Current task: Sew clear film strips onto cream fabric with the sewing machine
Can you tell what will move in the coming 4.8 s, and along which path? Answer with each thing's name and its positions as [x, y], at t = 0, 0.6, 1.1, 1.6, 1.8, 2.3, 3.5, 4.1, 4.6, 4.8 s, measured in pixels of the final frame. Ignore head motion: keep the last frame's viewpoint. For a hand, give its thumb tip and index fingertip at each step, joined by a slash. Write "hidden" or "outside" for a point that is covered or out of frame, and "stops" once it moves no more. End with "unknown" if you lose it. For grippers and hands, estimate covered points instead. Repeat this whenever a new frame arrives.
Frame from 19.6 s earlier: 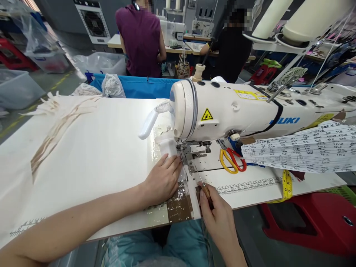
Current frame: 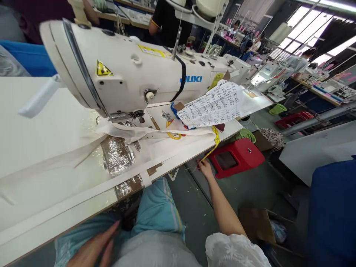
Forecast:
yellow and white tape measure: [212, 147] [213, 162] [214, 186] [201, 146] [152, 195] [35, 219] [52, 209] [64, 202] [97, 189] [99, 188]
left hand: [114, 246]/[122, 224] [184, 209]/[182, 191] outside [130, 253]/[134, 248] [62, 262]/[67, 264] outside outside [70, 221]/[54, 197] [78, 215]/[79, 195] [78, 215]/[78, 195]
right hand: [195, 160]/[195, 159] [190, 178]/[184, 179] [218, 170]/[217, 171] [123, 250]/[119, 234] [77, 247]/[86, 252] [36, 212]/[60, 213] [67, 198]/[71, 202] [75, 195]/[75, 195] [113, 178]/[111, 183] [116, 177]/[113, 181]

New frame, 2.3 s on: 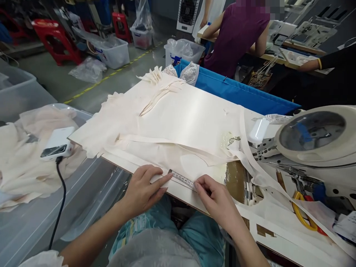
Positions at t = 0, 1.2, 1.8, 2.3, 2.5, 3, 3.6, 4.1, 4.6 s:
yellow and white tape measure: [192, 185] [211, 179] [247, 197] [279, 212] [275, 212] [295, 225] [351, 254] outside outside
left hand: [163, 184]/[172, 174] [164, 178]/[172, 172] [202, 206]/[214, 187] [201, 204]/[211, 192] [199, 202]/[211, 192] [234, 232]/[254, 211] [227, 222]/[243, 209] [228, 222]/[253, 213] [228, 222]/[255, 215]
right hand: [195, 182]/[197, 192] [203, 186]/[203, 191] [203, 185]/[204, 186] [232, 202]/[232, 206] [231, 201]/[231, 204] [228, 199]/[228, 201] [260, 218]/[261, 220] [279, 228]/[275, 226] [277, 227]/[275, 227]

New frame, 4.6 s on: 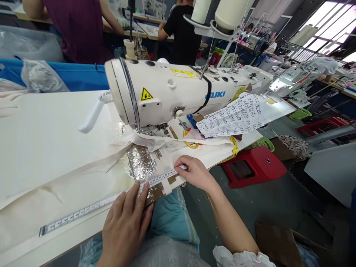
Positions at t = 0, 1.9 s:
cream fabric piece with strip edging: [89, 182] [116, 190]
yellow and white tape measure: [162, 177] [264, 182]
left hand: [147, 202]/[149, 183] outside/[131, 234]

